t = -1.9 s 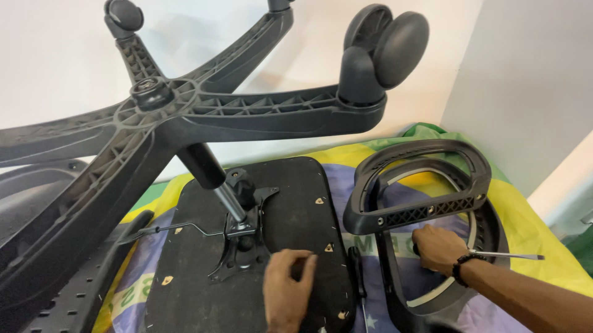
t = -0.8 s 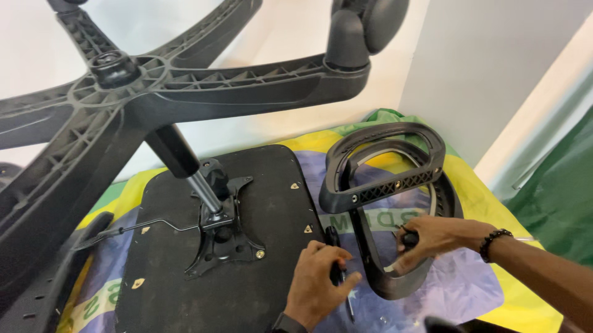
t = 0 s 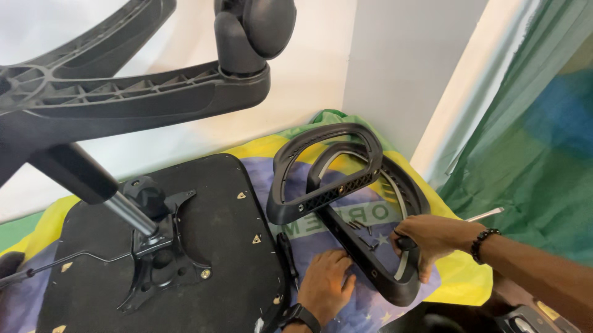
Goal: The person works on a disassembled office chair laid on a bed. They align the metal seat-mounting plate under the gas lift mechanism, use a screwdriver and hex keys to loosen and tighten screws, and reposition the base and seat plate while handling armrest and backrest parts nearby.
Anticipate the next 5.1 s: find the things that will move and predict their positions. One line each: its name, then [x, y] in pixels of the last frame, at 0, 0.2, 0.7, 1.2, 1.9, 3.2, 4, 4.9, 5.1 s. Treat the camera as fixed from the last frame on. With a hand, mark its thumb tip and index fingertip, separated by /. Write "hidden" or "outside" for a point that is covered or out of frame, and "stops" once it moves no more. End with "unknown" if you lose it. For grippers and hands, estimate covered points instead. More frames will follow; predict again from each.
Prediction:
black-handled screwdriver: [408, 243] [400, 237] [404, 227] [324, 190] [236, 270] hidden [143, 276] [85, 297] [65, 307]
black loop armrest with grey trim: [371, 220] [370, 215] [91, 310] stops
small metal screw: hidden [341, 267] hidden hidden hidden hidden hidden [123, 295] [128, 294]
left hand: [357, 280]/[352, 259] [346, 273]/[342, 261] [232, 254]/[227, 247] [149, 300]/[117, 291] [143, 297]/[123, 290] [125, 300]/[118, 298] [131, 296]/[119, 293] stops
right hand: [430, 281]/[406, 251] [402, 269]/[398, 252] [364, 232]/[361, 235] [332, 208]/[338, 204] [182, 277]/[192, 264] [124, 293]/[141, 273] [79, 234]/[72, 229] [67, 255]/[75, 244] [30, 275]/outside

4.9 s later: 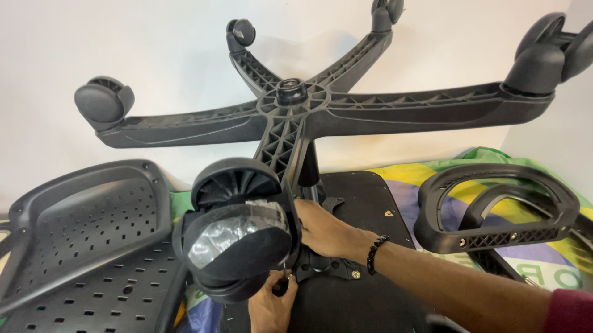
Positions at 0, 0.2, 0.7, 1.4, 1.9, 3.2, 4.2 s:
black-handled screwdriver: [285, 263] [287, 264] [288, 262] [290, 262] [289, 268] [287, 257] [289, 237]
right hand: [282, 226]/[284, 219] [272, 232]/[253, 208] [273, 227]/[266, 219] [286, 222]/[284, 219] [279, 218]/[272, 209] [284, 221]/[282, 214] [281, 216]/[284, 210]

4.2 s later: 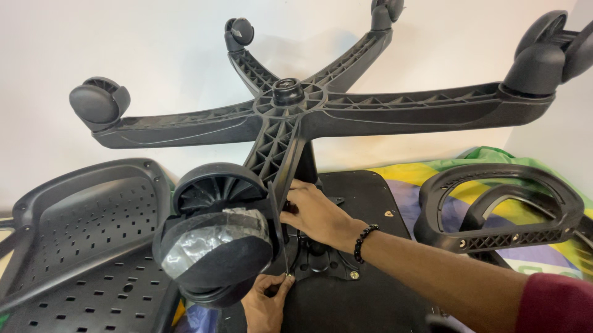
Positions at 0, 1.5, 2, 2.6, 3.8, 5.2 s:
black-handled screwdriver: [285, 237] [283, 255] [284, 254] [284, 255] [287, 243] [286, 258]
left hand: [290, 279]/[285, 279] [291, 279]/[284, 275] [291, 278]/[285, 273] [291, 278]/[286, 275] [288, 274]/[286, 265] [290, 275]/[287, 269]
right hand: [277, 216]/[281, 209] [285, 221]/[288, 218] [278, 227]/[281, 221] [285, 224]/[287, 221] [283, 219]/[288, 217] [279, 242]/[287, 237]

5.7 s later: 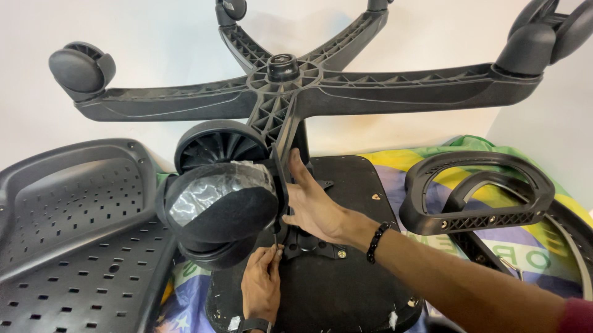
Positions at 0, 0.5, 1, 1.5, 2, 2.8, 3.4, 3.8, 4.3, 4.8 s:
black-handled screwdriver: [276, 227] [275, 221] [263, 228] stops
right hand: [301, 159]/[260, 178] [288, 149]/[242, 207] [258, 154]/[226, 205] [251, 214]/[233, 194] [248, 216]/[232, 184] [258, 215]/[249, 192] [253, 214]/[247, 183] [251, 218]/[244, 182] [253, 215]/[247, 188] [251, 219]/[249, 191]

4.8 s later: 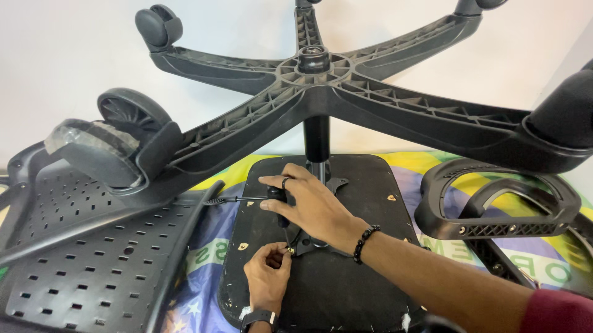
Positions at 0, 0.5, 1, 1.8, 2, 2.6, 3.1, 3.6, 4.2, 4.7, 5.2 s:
right hand: [268, 209]/[268, 181] [273, 206]/[269, 171] [271, 208]/[267, 182] [269, 202]/[255, 175] [274, 204]/[250, 182] [269, 208]/[255, 183] [277, 205]/[261, 182] [272, 204]/[256, 175] [277, 205]/[259, 177] [273, 203]/[260, 176] [281, 201]/[267, 175]

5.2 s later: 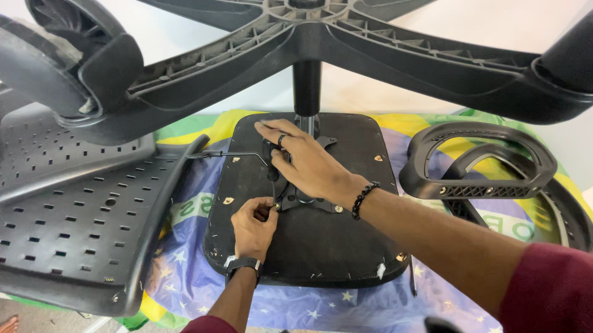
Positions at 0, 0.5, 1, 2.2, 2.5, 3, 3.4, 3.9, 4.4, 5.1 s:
right hand: [267, 149]/[253, 121] [259, 158]/[253, 135] [255, 169]/[247, 141] [258, 158]/[254, 127] [263, 164]/[258, 135] [259, 172]/[274, 151] [259, 166]/[291, 151] [277, 176]/[282, 157] [275, 175]/[282, 156] [261, 166]/[286, 155]

